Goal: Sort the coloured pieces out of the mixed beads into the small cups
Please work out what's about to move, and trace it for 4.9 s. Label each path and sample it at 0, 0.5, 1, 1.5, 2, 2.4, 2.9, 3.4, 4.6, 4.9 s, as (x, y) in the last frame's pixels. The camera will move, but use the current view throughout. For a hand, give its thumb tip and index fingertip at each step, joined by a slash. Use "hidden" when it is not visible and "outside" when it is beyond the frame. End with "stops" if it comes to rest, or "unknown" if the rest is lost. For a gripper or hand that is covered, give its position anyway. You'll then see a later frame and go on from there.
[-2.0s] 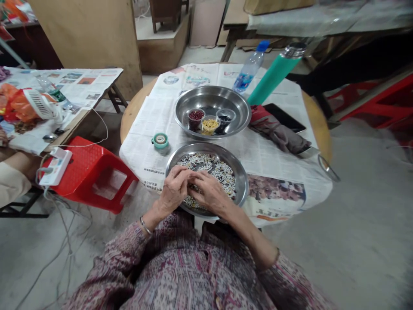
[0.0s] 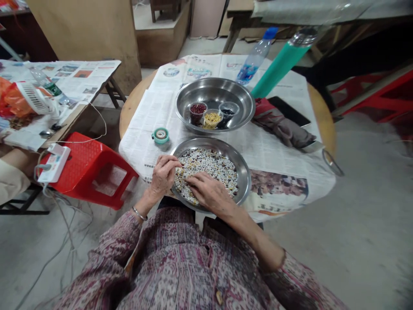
left hand: (175, 163)/(181, 168) (181, 166)/(185, 164) (191, 183)/(197, 178) (184, 165)/(191, 167) (176, 155)/(178, 154) (176, 157)/(179, 159) stops
right hand: (192, 186)/(184, 183) (208, 180)/(205, 176) (204, 186)/(202, 178) (213, 176)/(208, 172) (209, 172)/(206, 169) (198, 177)/(192, 176) (196, 177)/(194, 180) (201, 177)/(196, 179) (201, 169)/(195, 160) (195, 168)/(192, 163)

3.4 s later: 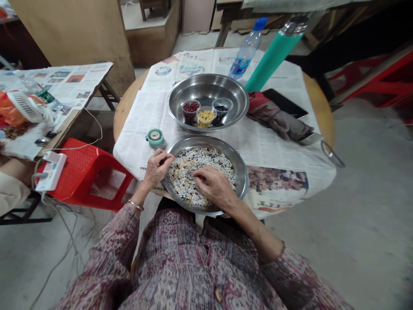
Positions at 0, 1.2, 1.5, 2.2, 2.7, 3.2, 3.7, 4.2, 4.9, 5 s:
right hand: (197, 178)/(192, 180) (196, 170)/(190, 161) (190, 169)/(187, 164) (193, 173)/(190, 173) (192, 165)/(185, 162) (186, 162)/(183, 166) (190, 162)/(188, 165) (187, 161)/(186, 166) (190, 163)/(191, 168) (190, 163)/(191, 167)

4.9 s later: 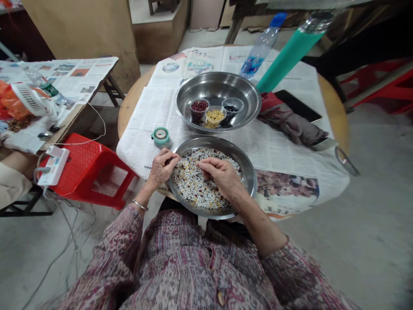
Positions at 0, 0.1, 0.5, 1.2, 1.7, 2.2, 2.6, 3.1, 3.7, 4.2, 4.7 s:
small yellow bead: (197, 164) (197, 164) (201, 161) (212, 162) (210, 161) (215, 147) (223, 121) hidden hidden hidden hidden
right hand: (197, 164)/(198, 169) (198, 164)/(198, 169) (203, 163)/(201, 167) (212, 164)/(210, 167) (212, 164)/(208, 163) (215, 147)/(215, 148) (224, 122)/(221, 123) (229, 121)/(223, 119) (190, 169)/(191, 165) (207, 178)/(203, 179) (225, 179)/(222, 180)

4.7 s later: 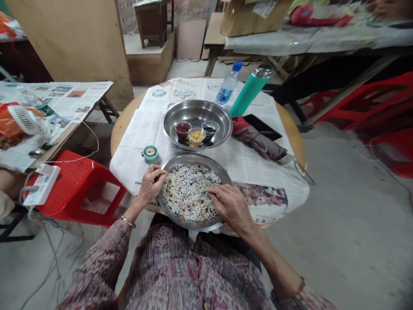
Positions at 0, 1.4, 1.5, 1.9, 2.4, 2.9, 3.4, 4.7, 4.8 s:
left hand: (165, 174)/(168, 175) (188, 189)/(185, 176) (189, 190)/(190, 184) (211, 207)/(212, 202) (180, 210)/(182, 192) (206, 189)/(211, 185) (207, 210)/(210, 198) (193, 190)/(193, 190) (191, 189)/(191, 189)
right hand: (209, 193)/(206, 193) (217, 199)/(212, 199) stops

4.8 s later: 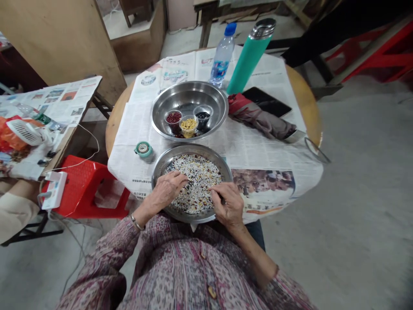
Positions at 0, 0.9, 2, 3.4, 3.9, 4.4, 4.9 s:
small yellow bead: (188, 179) (192, 169) (185, 137) hidden hidden hidden hidden
small dark red bead: hidden hidden hidden hidden hidden (193, 163) (190, 171)
left hand: (186, 182)/(187, 183) (185, 173)/(192, 172) (180, 141)/(185, 142) (196, 172)/(201, 169) (197, 170)/(197, 173) (192, 164)/(191, 169) (189, 171)/(190, 173)

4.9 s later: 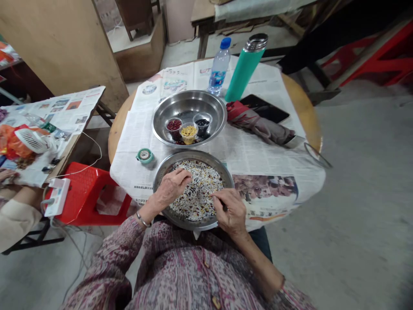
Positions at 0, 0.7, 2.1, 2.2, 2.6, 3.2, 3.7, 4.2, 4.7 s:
small dark red bead: (191, 177) (187, 169) (184, 166) (183, 166) (177, 132) hidden hidden hidden hidden
left hand: (190, 178)/(191, 180) (185, 172)/(187, 172) (184, 169)/(183, 170) (183, 167)/(183, 168) (176, 134)/(176, 134) (186, 176)/(186, 171) (190, 187)/(194, 191) (207, 175)/(213, 176) (206, 176)/(207, 179)

